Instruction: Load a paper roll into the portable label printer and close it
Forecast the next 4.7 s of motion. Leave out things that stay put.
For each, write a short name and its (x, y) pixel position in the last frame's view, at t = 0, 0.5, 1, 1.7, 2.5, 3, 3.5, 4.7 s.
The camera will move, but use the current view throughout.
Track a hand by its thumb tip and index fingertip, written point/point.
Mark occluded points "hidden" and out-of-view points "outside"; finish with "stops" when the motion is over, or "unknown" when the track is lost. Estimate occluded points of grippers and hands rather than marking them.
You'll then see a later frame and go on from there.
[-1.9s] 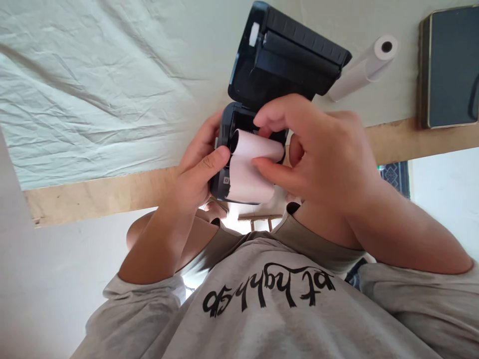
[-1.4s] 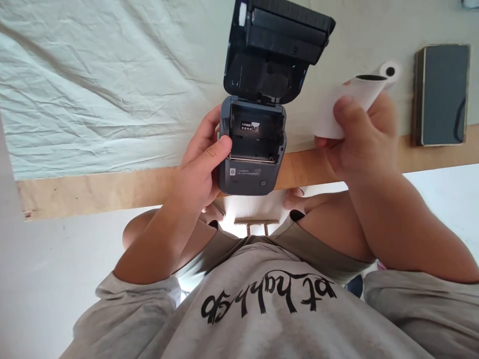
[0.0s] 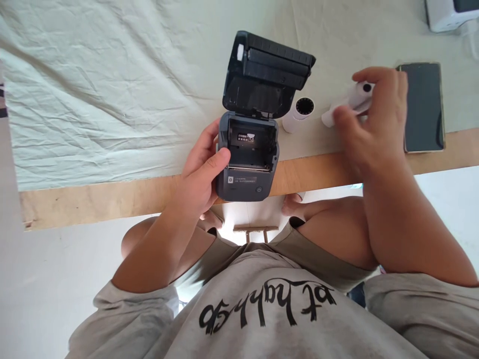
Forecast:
white paper roll with narrow core: (347, 105) (377, 78) (345, 94) (249, 141) hidden hidden (243, 148) (243, 148)
left hand: (226, 145)/(234, 121) (227, 144)/(235, 123) (229, 145)/(234, 124) (223, 154)/(232, 126) (227, 149)/(233, 125) (227, 150)/(232, 124) (225, 157)/(228, 126) (245, 184)/(222, 116)
right hand: (337, 111)/(353, 78) (359, 101)/(397, 40) unknown

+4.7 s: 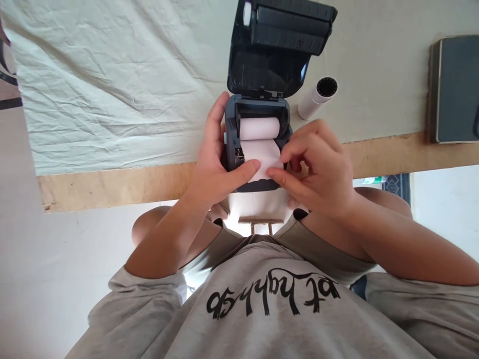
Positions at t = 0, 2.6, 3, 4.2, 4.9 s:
dark portable label printer: (257, 140) (264, 143) (262, 140) (265, 145) (271, 149)
white paper roll with narrow core: (259, 129) hidden hidden (269, 136) (278, 151)
left hand: (256, 172)/(234, 96) (221, 121)/(242, 96) unknown
right hand: (271, 172)/(286, 167) (282, 152)/(287, 95) (278, 153)/(285, 88) unknown

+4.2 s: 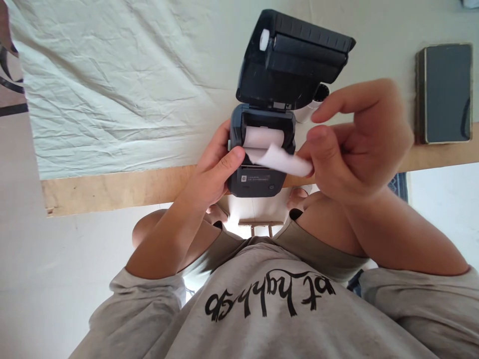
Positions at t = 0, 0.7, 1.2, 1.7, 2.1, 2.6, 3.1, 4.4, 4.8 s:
thin paper roll with wide black core: (316, 99) (316, 99) (316, 99) (316, 99) (316, 99) (316, 99) (312, 114) (251, 131) (258, 132)
white paper roll with narrow core: (264, 139) (273, 153) (344, 111) (417, 68) (373, 84) (368, 78) stops
left hand: (240, 139)/(255, 124) (247, 147)/(263, 128) (236, 131)/(251, 122) (239, 129)/(254, 123) (240, 130)/(254, 123) (241, 132)/(253, 121) (237, 136)/(250, 126) (250, 151)/(239, 106) (257, 173)/(240, 105)

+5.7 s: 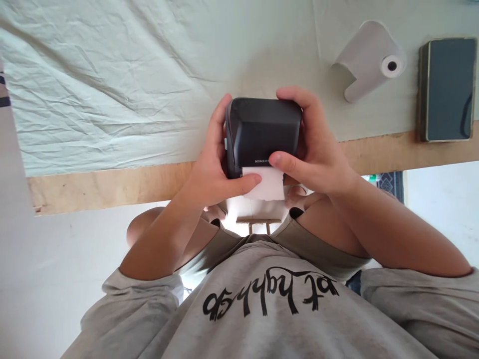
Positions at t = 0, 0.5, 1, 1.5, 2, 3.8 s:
thin paper roll with wide black core: hidden hidden hidden hidden (275, 127) (412, 73)
left hand: (257, 183)/(235, 96) (253, 156)/(249, 116) (221, 121)/(244, 110) (217, 115)/(242, 107) (245, 128)/(257, 103) (242, 134)/(247, 110)
right hand: (269, 165)/(276, 98) (267, 165)/(274, 101) (270, 163)/(276, 98) (267, 173)/(277, 79) (312, 106)/(335, 108) (391, 98)/(334, 86)

